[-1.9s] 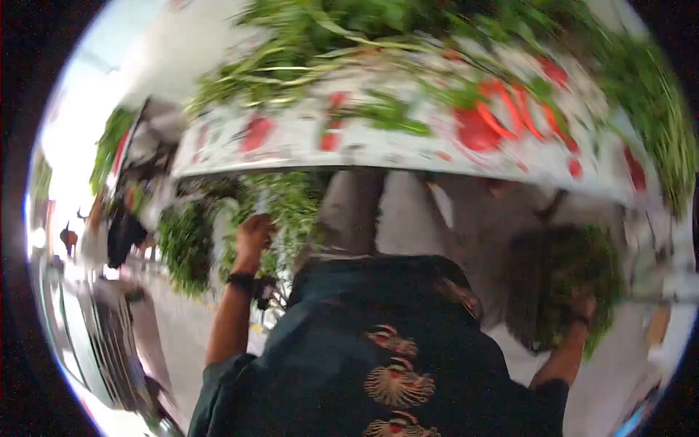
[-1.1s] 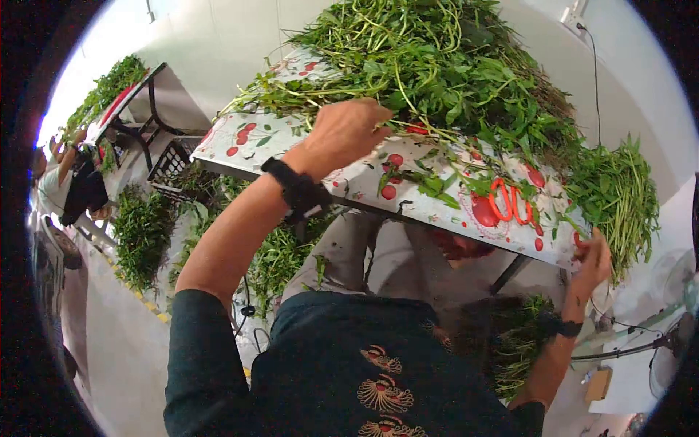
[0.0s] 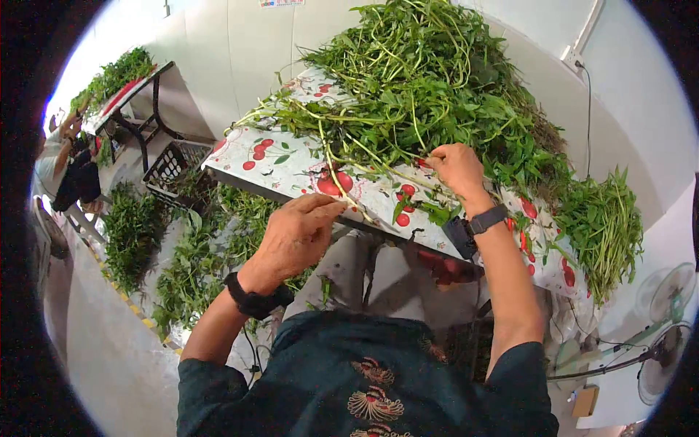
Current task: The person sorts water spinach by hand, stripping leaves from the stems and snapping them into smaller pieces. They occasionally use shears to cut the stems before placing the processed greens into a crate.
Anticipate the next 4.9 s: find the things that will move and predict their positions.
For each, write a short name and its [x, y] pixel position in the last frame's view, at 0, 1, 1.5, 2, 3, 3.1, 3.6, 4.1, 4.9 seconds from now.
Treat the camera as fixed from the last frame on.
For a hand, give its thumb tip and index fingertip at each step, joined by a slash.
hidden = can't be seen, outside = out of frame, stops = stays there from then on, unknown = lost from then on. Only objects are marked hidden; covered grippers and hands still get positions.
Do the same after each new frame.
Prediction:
bunch of water spinach sprigs: hidden [231, 167] [218, 178] [150, 179] [142, 208] [154, 210] [177, 210] [162, 204] [171, 204]
left hand: [324, 220]/[343, 205] [241, 153]/[273, 164] [216, 195]/[233, 193] [166, 200]/[175, 187] [153, 204]/[161, 194] [155, 207]/[162, 197] [172, 208]/[178, 201] [162, 209]/[171, 196] [191, 209]/[200, 204]
right hand: [432, 159]/[436, 157] [323, 213]/[315, 203] [287, 262]/[278, 255] [261, 265]/[256, 256] [445, 214]/[445, 198] [478, 218]/[480, 204] [299, 231]/[295, 216] [262, 251]/[259, 249] [389, 202]/[383, 191]

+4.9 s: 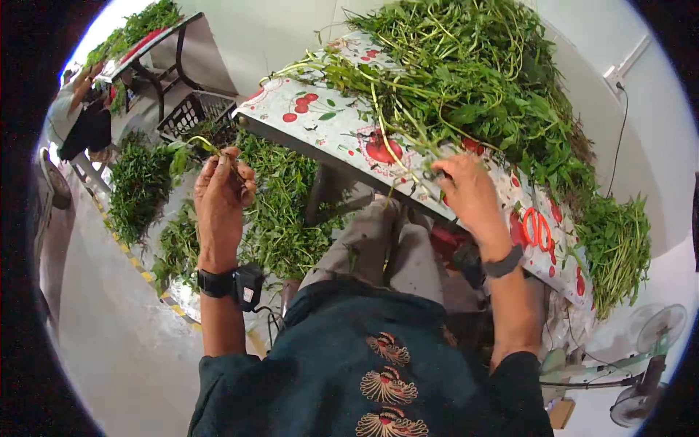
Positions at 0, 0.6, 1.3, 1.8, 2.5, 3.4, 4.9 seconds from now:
bunch of water spinach sprigs: [199, 149] [190, 140] [219, 129] [324, 117] [327, 104] [275, 127] [290, 133]
branched water spinach stem: hidden hidden [419, 153] [396, 160] [407, 141] [406, 138] [336, 132]
left hand: [224, 156]/[234, 152] [211, 156]/[226, 148] [237, 159]/[252, 153] [328, 151]/[333, 154] [314, 132]/[323, 140] [263, 148]/[275, 155] [284, 163]/[310, 172]
right hand: [440, 180]/[436, 167] [303, 234]/[298, 226] [437, 150]/[429, 143] [390, 201]/[376, 192] [381, 160]/[409, 108] [406, 145]/[399, 139] [309, 224]/[315, 221]

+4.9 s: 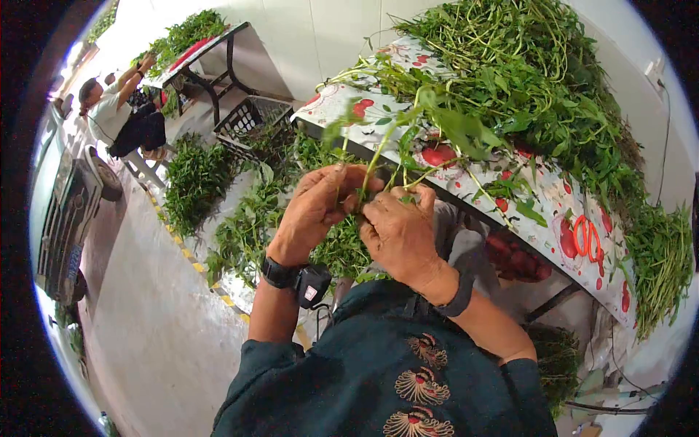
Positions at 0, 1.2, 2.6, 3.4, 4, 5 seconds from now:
orange-handled shears: [585, 235] [585, 235] [585, 235] [595, 245] [384, 245] [409, 245]
bunch of water spinach sprigs: [347, 137] [305, 120] [260, 135] [239, 120] [216, 135] [218, 166]
branched water spinach stem: [391, 137] [349, 185] hidden hidden hidden hidden
left hand: [342, 165]/[367, 174] [300, 122]/[318, 117] [259, 151]/[273, 167] [238, 128]/[244, 147] [221, 136]/[237, 155] [226, 159]/[237, 178]
right hand: [365, 223]/[371, 220] [366, 214]/[364, 208] [582, 227]/[584, 217] [592, 240]/[595, 226] [390, 220]/[347, 243] [396, 223]/[375, 231]

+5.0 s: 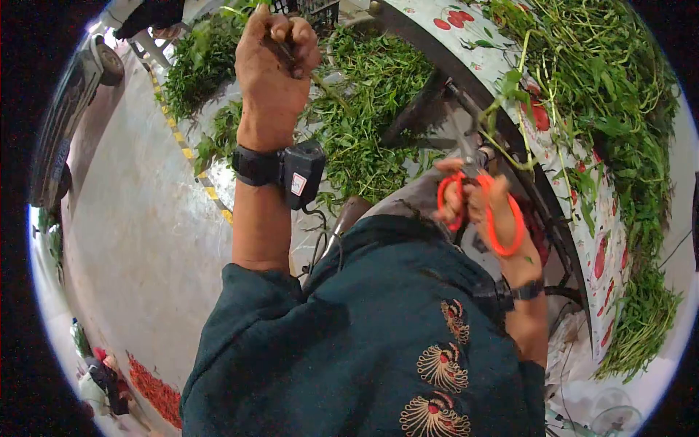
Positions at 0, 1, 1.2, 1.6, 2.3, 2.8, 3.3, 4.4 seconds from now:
orange-handled shears: [477, 199] [607, 284] stops
bunch of water spinach sprigs: [251, 15] [287, 11] [291, 12] [282, 6] [281, 17] [300, 12] outside [426, 41]
leafy water spinach stem: hidden hidden hidden hidden hidden [584, 93] [586, 76] [513, 71]
left hand: [267, 8]/[276, 36] [295, 29]/[310, 46] [298, 33]/[313, 51] [290, 29]/[306, 49] [288, 35]/[304, 55] [300, 37]/[317, 56] [329, 26]/[352, 40] [484, 128]/[484, 120]
right hand: [488, 173]/[444, 167] [605, 243]/[618, 212] [607, 242]/[621, 219] [515, 158]/[504, 133] [630, 132]/[632, 109] [591, 105]/[594, 90] [572, 123]/[564, 104] [511, 90]/[498, 94]

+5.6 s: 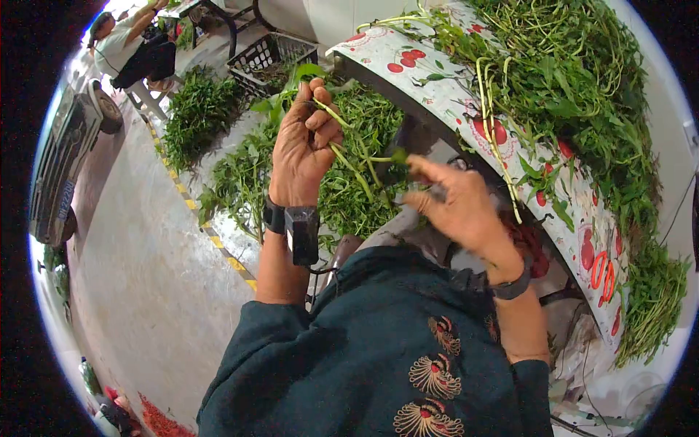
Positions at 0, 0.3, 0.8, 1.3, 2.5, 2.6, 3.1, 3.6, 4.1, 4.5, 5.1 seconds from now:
bunch of water spinach sprigs: [297, 93] [293, 96] [290, 97] [303, 97] [262, 84] [243, 91] [209, 92] [264, 82] [265, 91] [266, 85] [309, 45]
leafy water spinach stem: [358, 144] [358, 148] [378, 130] [387, 142] hidden hidden hidden hidden hidden hidden hidden
short water spinach sprig: hidden hidden hidden hidden hidden hidden hidden hidden [598, 124] [594, 135] [459, 97]
left hand: [299, 84]/[313, 85] [299, 86]/[314, 86] [308, 91]/[327, 92] [337, 98]/[354, 103] [329, 101]/[357, 106] [319, 104]/[350, 111] [231, 104]/[247, 92] [273, 96]/[297, 90] [279, 98]/[305, 99] [289, 96]/[316, 101] [375, 101]/[398, 108]
right hand: [413, 184]/[422, 171] [391, 207]/[385, 197] [409, 200]/[402, 199] [405, 172]/[400, 156] [411, 137]/[401, 142] [414, 124]/[401, 129] [446, 111]/[434, 118] [494, 85]/[497, 83] [587, 143]/[588, 147] [598, 122]/[596, 129] [470, 108]/[462, 82]

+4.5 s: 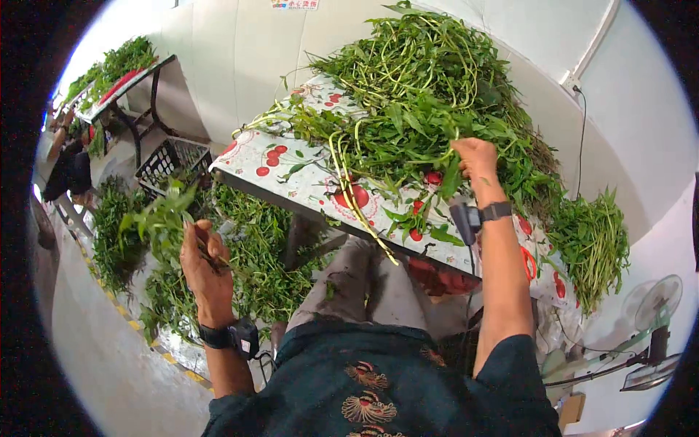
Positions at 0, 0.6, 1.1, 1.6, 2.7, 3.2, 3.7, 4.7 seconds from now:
bunch of water spinach sprigs: [167, 219] [186, 187] [203, 202] [177, 217] [131, 236] [162, 210] [168, 207] [178, 211]
short water spinach sprig: [453, 153] [301, 191] [270, 251] hidden hidden hidden hidden hidden
leafy water spinach stem: hidden hidden hidden hidden hidden hidden [362, 133] [496, 166]
left hand: [185, 224]/[206, 223] [238, 221]/[258, 218] [247, 222]/[255, 228] [188, 217]/[198, 220] [139, 238]/[145, 228] [161, 229]/[174, 218] [183, 229]/[195, 217] [189, 224]/[204, 217]
right hand: [453, 140]/[455, 146] [309, 199]/[302, 177] [286, 246]/[274, 228] [291, 302]/[286, 299] [291, 305]/[289, 303] [360, 153]/[360, 147] [360, 149]/[370, 150] [503, 158]/[500, 160]

